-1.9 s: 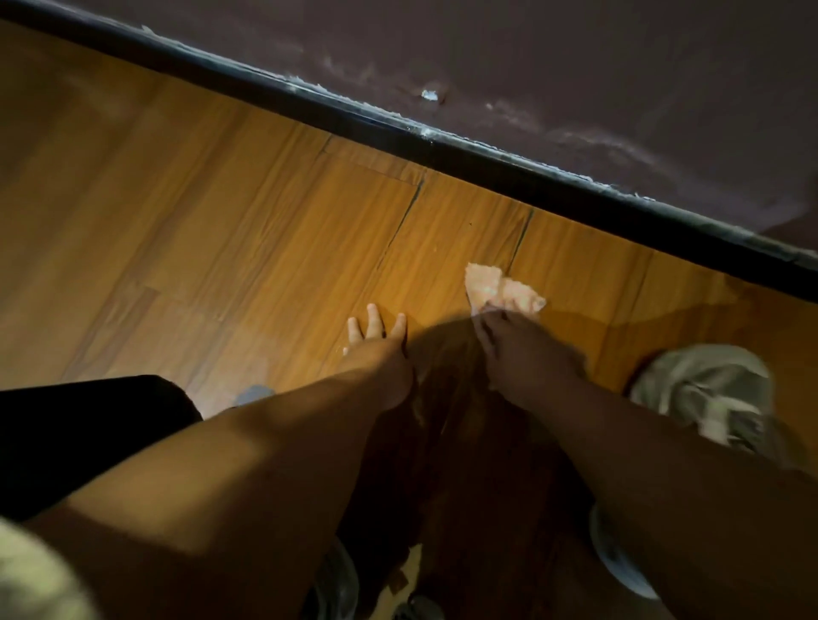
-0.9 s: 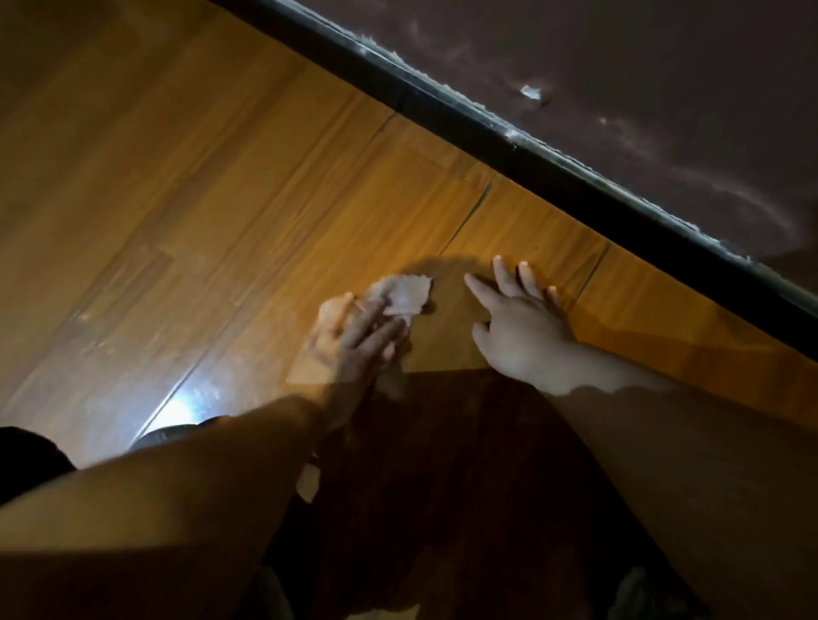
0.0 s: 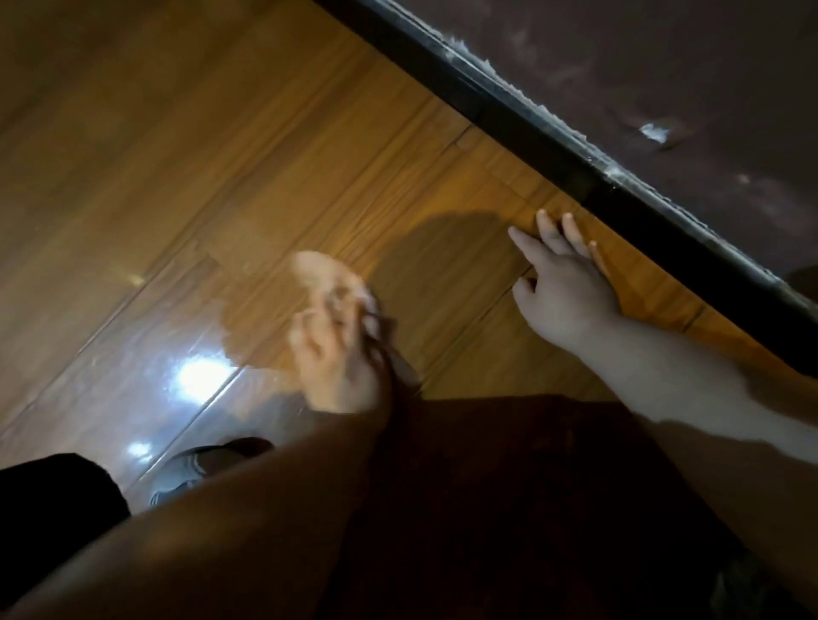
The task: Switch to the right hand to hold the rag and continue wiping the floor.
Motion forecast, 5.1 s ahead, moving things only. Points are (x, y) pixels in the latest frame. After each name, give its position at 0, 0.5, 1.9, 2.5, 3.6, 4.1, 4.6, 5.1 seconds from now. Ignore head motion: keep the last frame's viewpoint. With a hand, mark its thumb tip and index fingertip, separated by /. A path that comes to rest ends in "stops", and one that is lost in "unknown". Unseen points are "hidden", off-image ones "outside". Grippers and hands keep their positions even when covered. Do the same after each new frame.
pink and white rag: (337, 288) (411, 210) (581, 215) (492, 310) (403, 338) (402, 205) (419, 207) (361, 222)
left hand: (363, 331)/(347, 297) (416, 242)/(396, 200) (563, 225)/(573, 189) (475, 337)/(483, 288) (276, 298)/(279, 243) (214, 200)/(204, 148) (229, 204)/(223, 150) (251, 193)/(248, 136)
right hand: (522, 270)/(516, 219) (564, 275)/(574, 230) (578, 274)/(580, 236) (530, 348)/(549, 290) (372, 356)/(374, 324) (367, 233)/(377, 220) (401, 228)/(435, 172) (352, 234)/(367, 206)

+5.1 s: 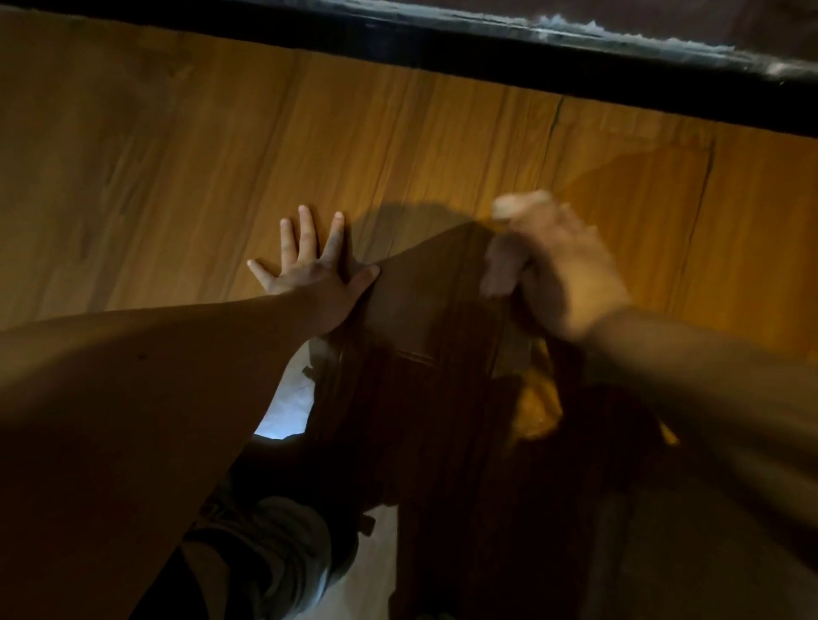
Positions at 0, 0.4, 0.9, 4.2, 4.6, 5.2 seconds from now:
pink and white rag: (514, 240) (378, 395) (319, 416) (469, 218) (455, 314) (510, 311)
left hand: (377, 266)/(341, 213) (378, 262)/(342, 210) (357, 281)/(348, 214) (334, 391)/(319, 333) (374, 416)/(356, 359) (475, 485)/(411, 447)
right hand: (516, 256)/(506, 222) (388, 404)/(353, 363) (345, 429)/(304, 393) (476, 254)/(447, 205) (479, 323)/(423, 308) (520, 337)/(470, 297)

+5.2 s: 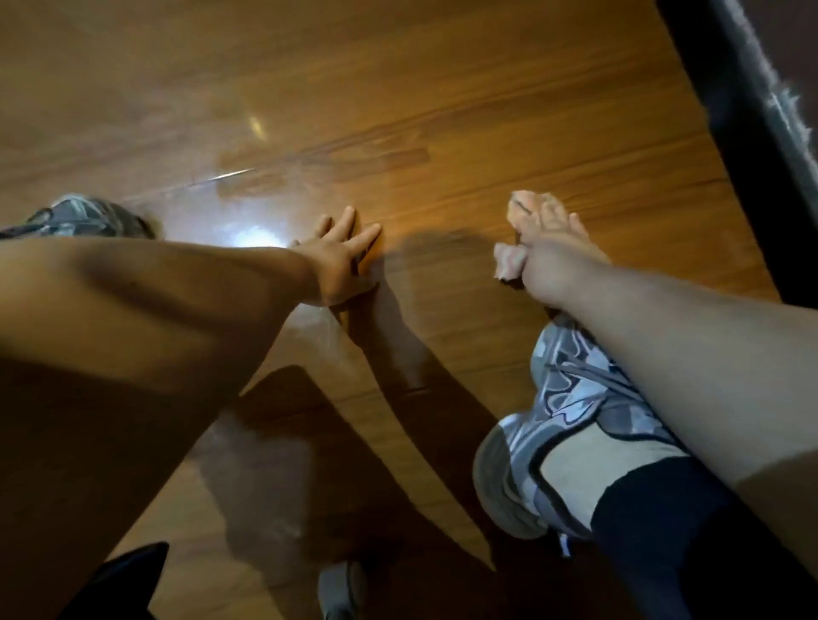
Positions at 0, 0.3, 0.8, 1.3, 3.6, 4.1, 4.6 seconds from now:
pink and white rag: (521, 233) (340, 336) (279, 400) (314, 252) (359, 199) (162, 343) (107, 410)
left hand: (370, 278)/(372, 219) (302, 281)/(297, 221) (245, 293)/(233, 243) (231, 293)/(218, 239) (148, 257)/(167, 214) (124, 273)/(155, 234) (108, 279)/(115, 228)
right hand: (505, 248)/(516, 197) (351, 346)/(329, 323) (305, 403)/(265, 383) (326, 280)/(297, 248) (344, 228)/(339, 180) (178, 361)/(149, 345) (124, 416)/(93, 395)

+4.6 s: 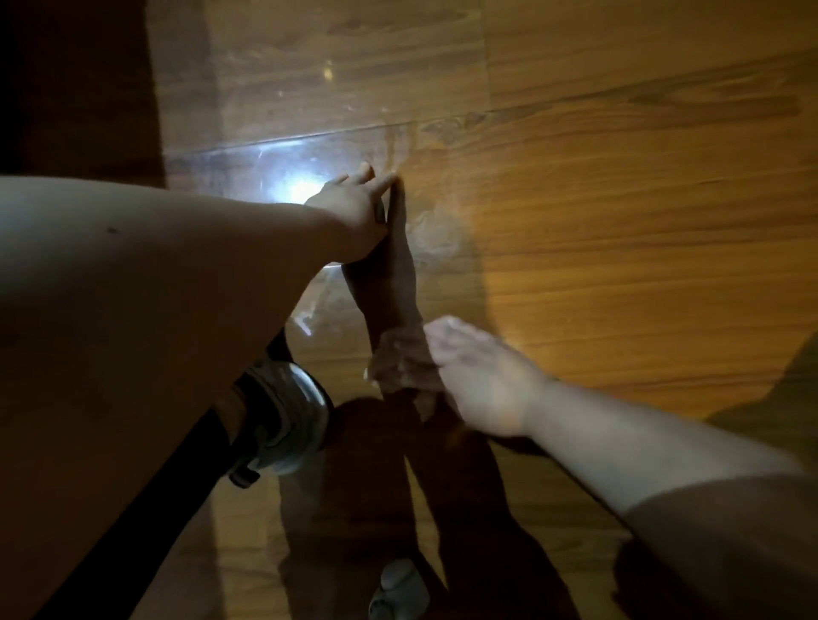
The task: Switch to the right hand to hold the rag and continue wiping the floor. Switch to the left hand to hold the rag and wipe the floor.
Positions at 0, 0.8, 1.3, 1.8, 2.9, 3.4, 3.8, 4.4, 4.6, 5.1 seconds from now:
pink and white rag: (406, 364) (512, 202) (376, 293) (342, 415) (432, 203) (475, 153) (314, 102) (452, 24) (582, 90) (498, 155)
left hand: (385, 219)/(392, 160) (352, 244)/(354, 191) (322, 236)/(345, 191) (317, 250)/(320, 202) (441, 258)/(459, 213) (476, 217)/(500, 168) (361, 148)/(346, 105) (480, 85)/(482, 41) (544, 146)/(594, 97) (474, 224)/(507, 179)
right hand: (429, 374)/(388, 346) (528, 237)/(497, 181) (394, 311)/(354, 297) (382, 430)/(351, 428) (531, 206)/(540, 158) (504, 197)/(546, 135) (518, 154)/(553, 108) (586, 158)/(610, 119) (582, 162)/(610, 122) (556, 174)/(582, 128)

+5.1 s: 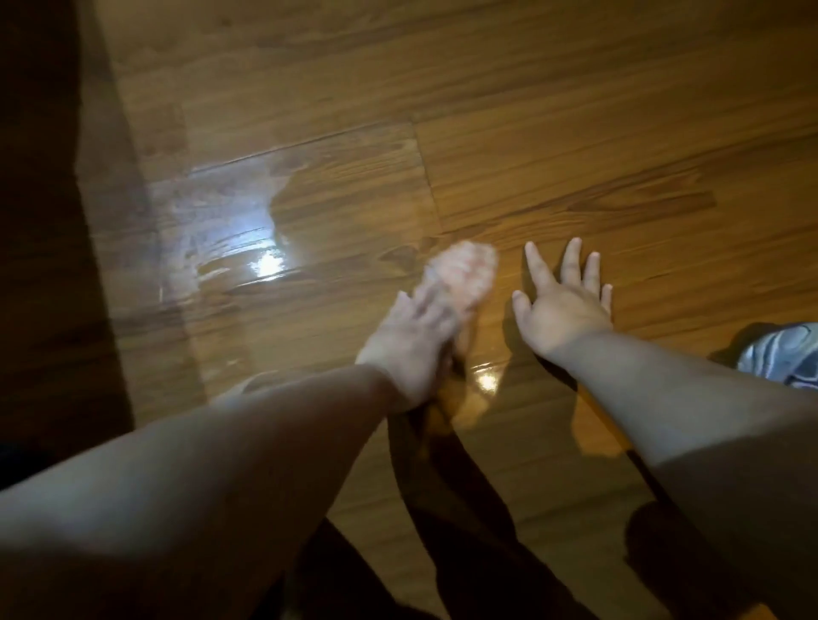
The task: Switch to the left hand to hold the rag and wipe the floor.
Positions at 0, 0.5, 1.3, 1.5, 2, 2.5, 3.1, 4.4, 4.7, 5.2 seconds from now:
pink and white rag: (458, 279) (210, 343) (336, 418) (262, 391) (330, 439) (298, 460) (298, 531) (364, 554) (210, 548) (143, 534)
left hand: (446, 348)/(470, 298) (273, 359)/(248, 326) (335, 492)/(352, 432) (283, 455)/(275, 395) (325, 514)/(344, 450) (304, 539)/(315, 475) outside/(315, 549) (333, 610)/(378, 561) outside/(245, 538) (176, 565)/(166, 521)
right hand: (515, 288)/(530, 241) (448, 368)/(447, 313) (408, 457)/(410, 387) (389, 466)/(405, 383) (388, 501)/(396, 415) (382, 501)/(399, 426) (352, 489)/(351, 432) (383, 531)/(371, 472) (389, 580)/(374, 506) (360, 533)/(350, 474)

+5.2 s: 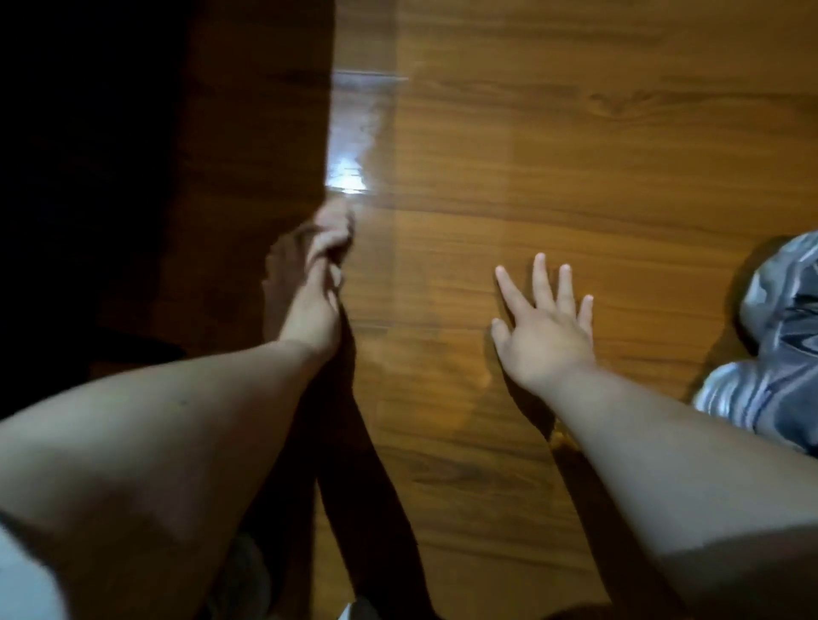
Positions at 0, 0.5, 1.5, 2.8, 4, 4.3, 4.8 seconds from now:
pink and white rag: (313, 245) (400, 230) (309, 145) (412, 58) (386, 234) (498, 276) (543, 321)
left hand: (332, 279)/(326, 251) (407, 281)/(412, 225) (342, 180)/(314, 146) (418, 104)/(419, 63) (419, 285)/(389, 220) (475, 303)/(490, 262) (518, 390)/(554, 334)
right hand: (494, 313)/(501, 263) (420, 206)/(425, 159) (448, 160)/(453, 119) (439, 110)/(439, 78) (543, 210)/(536, 173) (571, 221)/(556, 180) (605, 249)/(583, 203)

